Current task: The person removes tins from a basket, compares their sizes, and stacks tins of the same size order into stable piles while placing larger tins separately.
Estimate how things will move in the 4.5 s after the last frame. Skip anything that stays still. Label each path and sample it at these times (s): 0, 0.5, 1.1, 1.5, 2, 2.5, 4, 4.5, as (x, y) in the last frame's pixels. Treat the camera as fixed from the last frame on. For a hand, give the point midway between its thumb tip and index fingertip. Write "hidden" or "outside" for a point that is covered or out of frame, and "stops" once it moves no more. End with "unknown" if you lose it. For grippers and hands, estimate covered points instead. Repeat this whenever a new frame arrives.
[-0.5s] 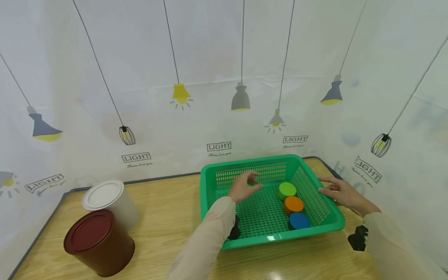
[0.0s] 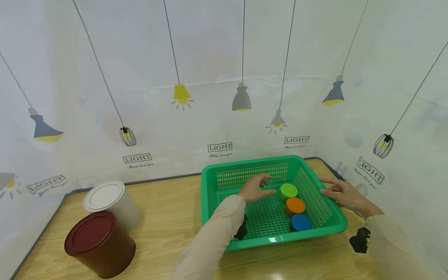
left hand: (272, 182) (276, 186) (284, 189) stops

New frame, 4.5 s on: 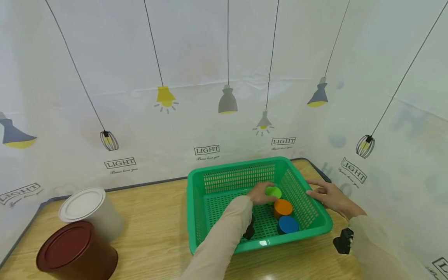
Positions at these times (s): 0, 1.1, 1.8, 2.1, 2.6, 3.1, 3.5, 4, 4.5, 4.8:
small green tin: (274, 194) (269, 199) (268, 204) (268, 204) (263, 209) (263, 209) (263, 208) (255, 195) (242, 197) (219, 199)
left hand: (274, 189) (267, 191) (263, 198) (268, 199) (263, 203) (265, 204) (265, 205) (257, 192) (246, 195) (226, 195)

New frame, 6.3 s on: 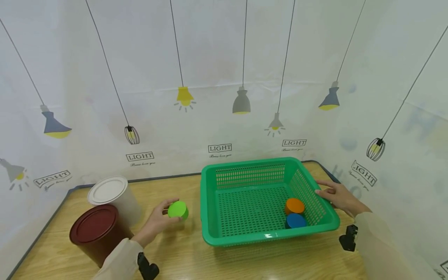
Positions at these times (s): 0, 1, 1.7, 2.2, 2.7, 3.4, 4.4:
small green tin: (178, 211) (178, 221) stops
left hand: (184, 204) (184, 214) (183, 196) (202, 178) (245, 179) (282, 179) (280, 191)

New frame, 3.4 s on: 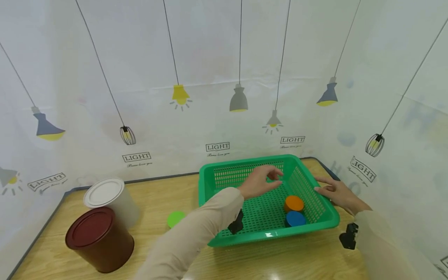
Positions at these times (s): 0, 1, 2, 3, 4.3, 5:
small orange tin: (294, 205) (294, 205) (294, 204) (291, 204) (283, 208) (281, 210)
left hand: (281, 178) (279, 189) (291, 197) (289, 197) (282, 201) (282, 204)

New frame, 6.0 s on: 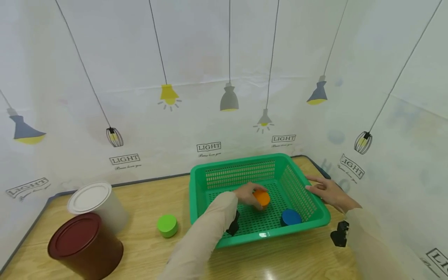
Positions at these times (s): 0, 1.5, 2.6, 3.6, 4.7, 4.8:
small orange tin: (261, 199) (208, 178) (162, 196) (161, 217) stops
left hand: (264, 196) (218, 175) (173, 188) (172, 207) (170, 198) (170, 194)

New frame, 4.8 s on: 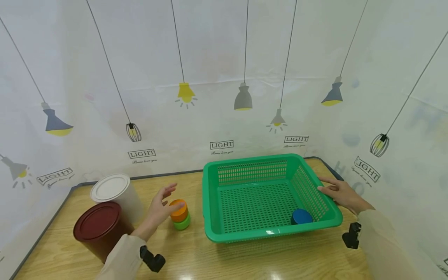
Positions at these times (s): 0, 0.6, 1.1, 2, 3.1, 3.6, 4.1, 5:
left hand: (184, 189) (219, 161) (262, 169) (286, 186) (281, 188) (294, 196) (301, 207) (295, 214)

